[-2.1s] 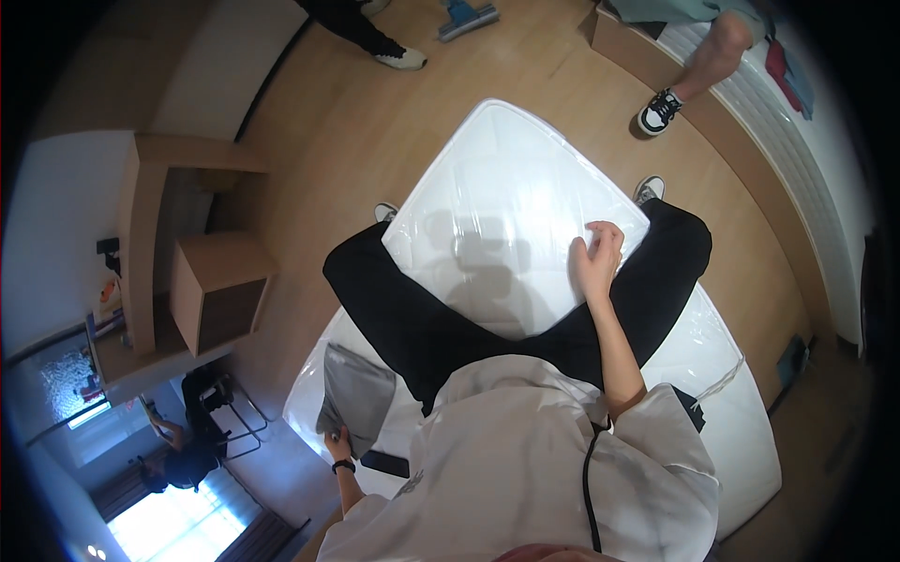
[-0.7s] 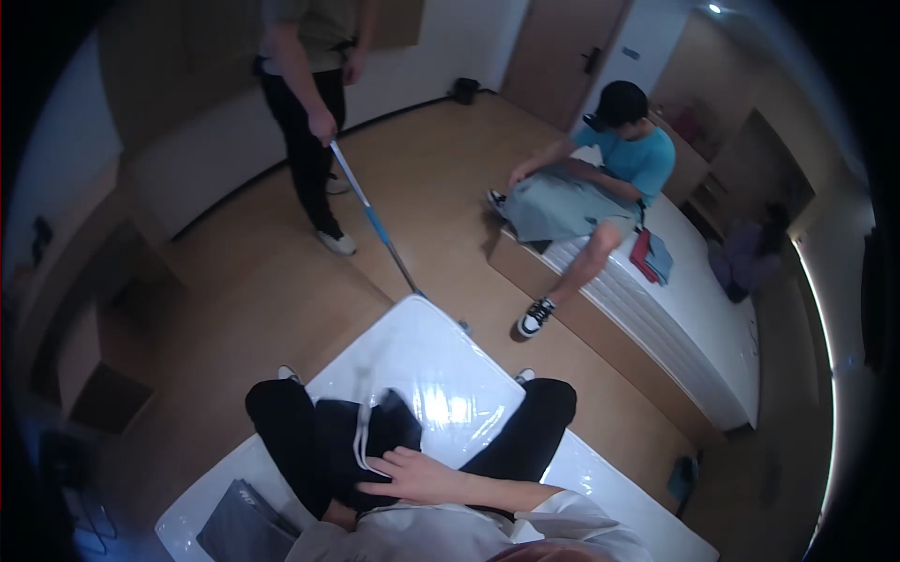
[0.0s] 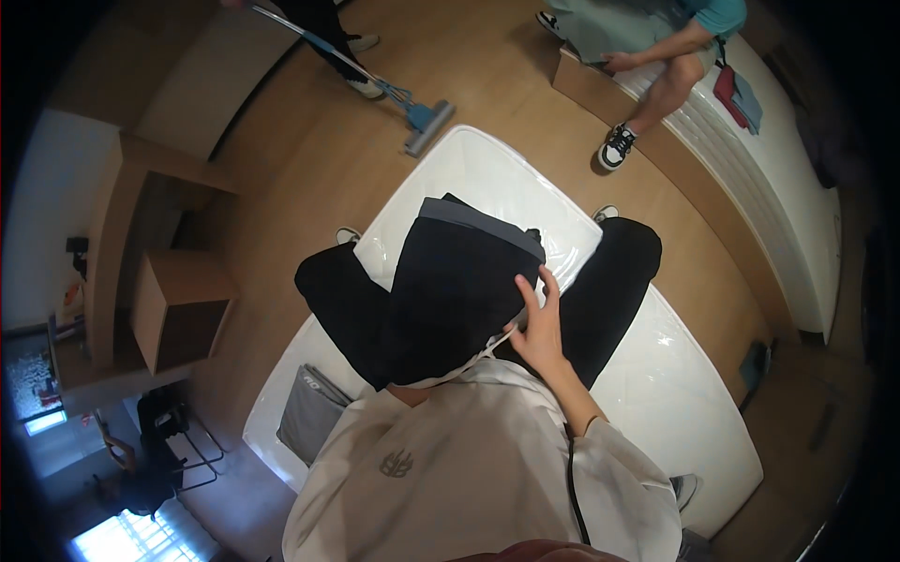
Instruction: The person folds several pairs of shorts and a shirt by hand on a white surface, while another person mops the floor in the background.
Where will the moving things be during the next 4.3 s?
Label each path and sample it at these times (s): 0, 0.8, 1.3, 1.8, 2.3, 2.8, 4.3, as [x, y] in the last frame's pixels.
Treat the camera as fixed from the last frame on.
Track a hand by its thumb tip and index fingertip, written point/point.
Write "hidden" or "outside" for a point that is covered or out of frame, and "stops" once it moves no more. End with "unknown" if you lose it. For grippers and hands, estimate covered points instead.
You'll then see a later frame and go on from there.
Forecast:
black pants with gray side stripe and white drawstring: [457, 292] [476, 247] [446, 292] [478, 277] [501, 247] [298, 86] [559, 259]
left hand: [384, 297]/[385, 290] [323, 259]/[311, 253] [406, 326]/[402, 308] [506, 350]/[514, 311] [473, 309]/[488, 297] [50, 301]/[34, 275] [377, 271]/[375, 258]
right hand: [513, 323]/[519, 277] [605, 276]/[626, 271] [536, 378]/[518, 358] [626, 218]/[626, 214] [624, 274]/[611, 264] outside [677, 351]/[679, 345]

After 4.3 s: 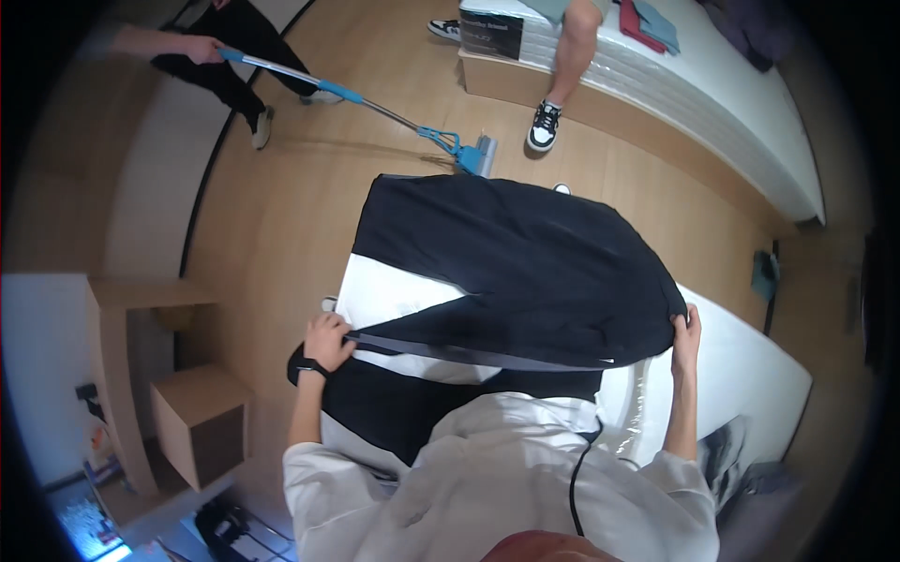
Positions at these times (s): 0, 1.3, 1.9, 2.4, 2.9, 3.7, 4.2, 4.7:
black pants with gray side stripe and white drawstring: [520, 274] [566, 319] [558, 325] [531, 290] [519, 295] [535, 290] [606, 237] [463, 343]
left hand: [353, 345]/[348, 332] [343, 454]/[339, 444] [257, 355]/[244, 339] [370, 213]/[347, 204] [345, 230]/[333, 224] [351, 241]/[340, 231] [326, 254]/[333, 249] [232, 371]/[241, 360]
right hand: [674, 316]/[674, 308] [667, 419]/[685, 394] [692, 409]/[690, 405] [698, 327]/[702, 325] [701, 333]/[704, 329] [687, 337]/[693, 325] unknown

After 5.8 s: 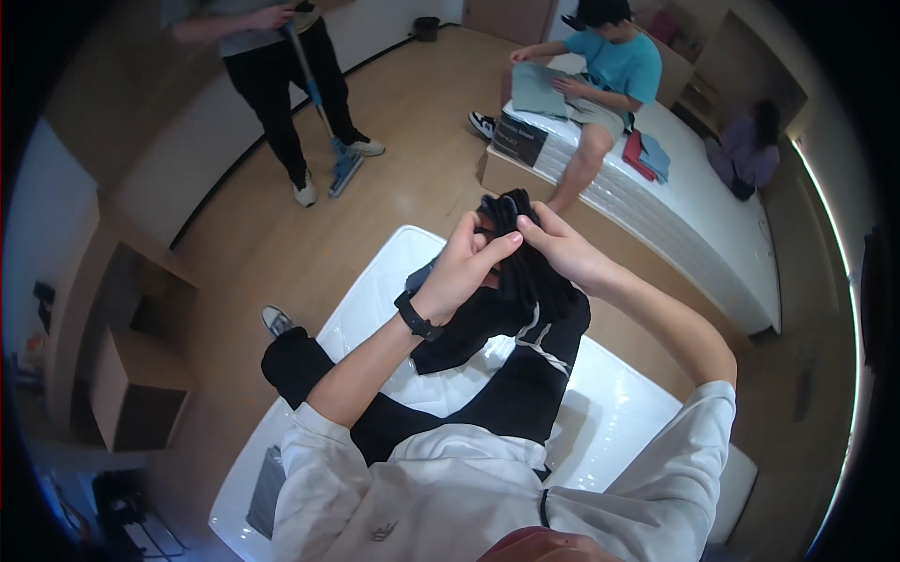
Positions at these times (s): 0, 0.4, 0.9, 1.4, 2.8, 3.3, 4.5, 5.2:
black pants with gray side stripe and white drawstring: [499, 288] [462, 279] [502, 254] [480, 289] [437, 328] [424, 331] [431, 313] [616, 407]
left hand: [514, 242]/[498, 230] [534, 303]/[511, 233] [465, 326]/[448, 306] [383, 340]/[410, 329] [484, 356]/[471, 328] [468, 344]/[462, 317] [389, 344]/[381, 323] [589, 418]/[586, 375]
right hand: [517, 215]/[509, 215] [492, 255]/[498, 218] [527, 195]/[526, 159] [590, 172]/[586, 170] [476, 304]/[473, 302] [454, 305]/[455, 300] [449, 303]/[446, 282] [656, 417]/[658, 410]

